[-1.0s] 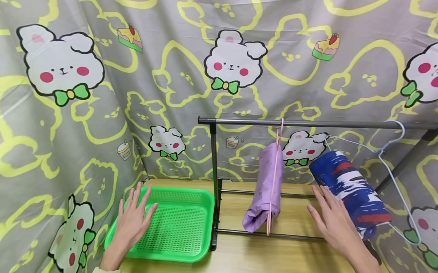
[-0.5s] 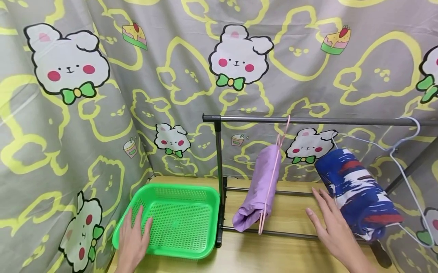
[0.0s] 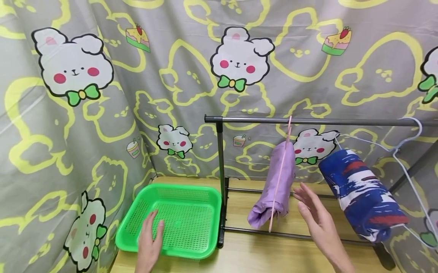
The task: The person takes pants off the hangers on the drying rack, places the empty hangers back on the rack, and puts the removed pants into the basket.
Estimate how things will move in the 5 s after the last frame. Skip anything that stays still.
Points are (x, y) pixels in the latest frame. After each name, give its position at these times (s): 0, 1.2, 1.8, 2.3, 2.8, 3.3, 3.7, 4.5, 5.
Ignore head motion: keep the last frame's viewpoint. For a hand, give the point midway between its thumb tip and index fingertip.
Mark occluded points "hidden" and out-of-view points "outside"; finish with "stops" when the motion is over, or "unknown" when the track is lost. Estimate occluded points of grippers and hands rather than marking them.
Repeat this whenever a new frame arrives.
purple pants: (275, 187) (274, 190) (271, 195) (278, 196) (277, 197) (286, 219) (287, 232) (267, 244) (261, 248)
pink hanger: (281, 171) (280, 171) (286, 170) (291, 170) (303, 169) (309, 198) (304, 210) (277, 220) (263, 219)
left hand: (158, 217) (213, 143) (241, 122) (245, 121) (244, 121) (244, 122) (243, 126) (232, 194) (236, 216)
right hand: (303, 196) (274, 189) (286, 192) (296, 191) (315, 198) (329, 228) (330, 245) (316, 256) (310, 248)

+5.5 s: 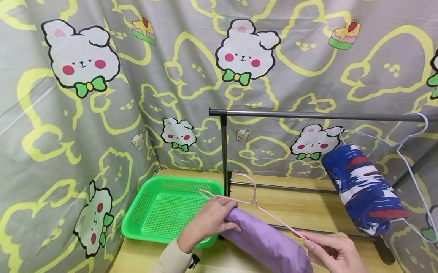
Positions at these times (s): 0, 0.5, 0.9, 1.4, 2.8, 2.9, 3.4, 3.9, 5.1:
purple pants: (264, 241) (264, 245) (262, 244) (259, 243) (262, 240) (261, 239) (247, 231) (227, 222) (234, 230)
pink hanger: (255, 212) (252, 212) (249, 211) (242, 207) (265, 210) (265, 211) (286, 209) (298, 202) (317, 165)
left hand: (240, 221) (239, 222) (236, 219) (236, 215) (231, 212) (229, 212) (210, 209) (189, 205) (197, 211)
right hand: (306, 240) (298, 238) (293, 237) (278, 235) (296, 232) (296, 233) (322, 229) (332, 224) (337, 191)

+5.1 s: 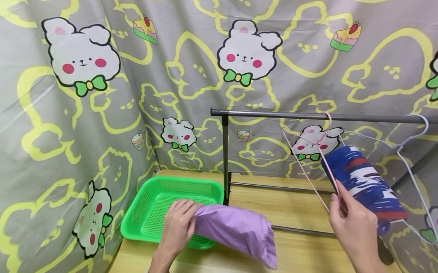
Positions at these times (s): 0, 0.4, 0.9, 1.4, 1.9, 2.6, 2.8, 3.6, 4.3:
purple pants: (235, 231) (237, 232) (242, 235) (238, 234) (217, 224) (185, 188) (180, 190) (180, 209) (182, 217)
left hand: (198, 211) (201, 211) (212, 213) (216, 216) (199, 217) (171, 193) (166, 195) (161, 219) (169, 228)
right hand: (339, 191) (327, 200) (261, 223) (250, 228) (232, 221) (195, 193) (187, 195) (184, 222) (186, 237)

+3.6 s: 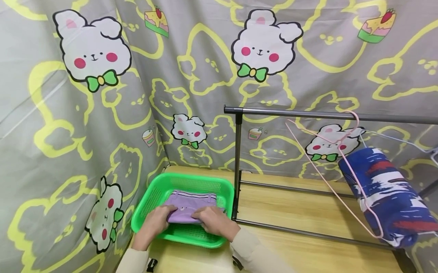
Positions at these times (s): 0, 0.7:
purple pants: (190, 207) (192, 216)
left hand: (171, 217) (179, 227)
right hand: (194, 221) (196, 236)

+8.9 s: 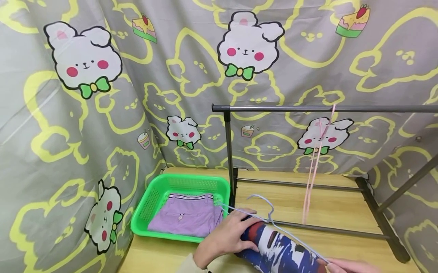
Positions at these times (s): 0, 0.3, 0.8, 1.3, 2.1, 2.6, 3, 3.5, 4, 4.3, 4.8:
blue, white and red patterned pants: (279, 250) (273, 251) (273, 254) (277, 254) (277, 248) (276, 246) (263, 236) (231, 222) (224, 222) stops
light blue hanger: hidden (263, 230) (258, 232) (256, 224) (268, 227) (261, 221) (275, 214) (277, 206) (278, 176) (280, 159) (281, 157)
left hand: (262, 238) (259, 246) (258, 252) (260, 248) (254, 240) (254, 240) (236, 229) (207, 222) (201, 222) stops

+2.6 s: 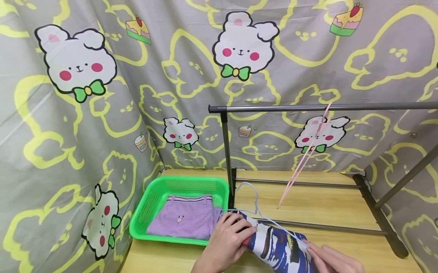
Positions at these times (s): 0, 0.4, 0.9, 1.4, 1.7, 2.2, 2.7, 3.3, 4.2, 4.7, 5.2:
blue, white and red patterned pants: (275, 246) (263, 236) (230, 223) (224, 223) (223, 223) (221, 223) (222, 220) (222, 215) (199, 207) (182, 192) (186, 202)
light blue hanger: (260, 221) (274, 214) (276, 205) (276, 175) (277, 159) stops
left hand: (254, 240) (236, 230) (206, 224) (200, 224) (200, 224) (198, 224) (200, 222) (202, 217) (188, 207) (170, 195) (175, 204)
right hand: (309, 254) (317, 253) (315, 247) (308, 215) (307, 197) (299, 184) (297, 194) (240, 221) (208, 208) (189, 197) (191, 205)

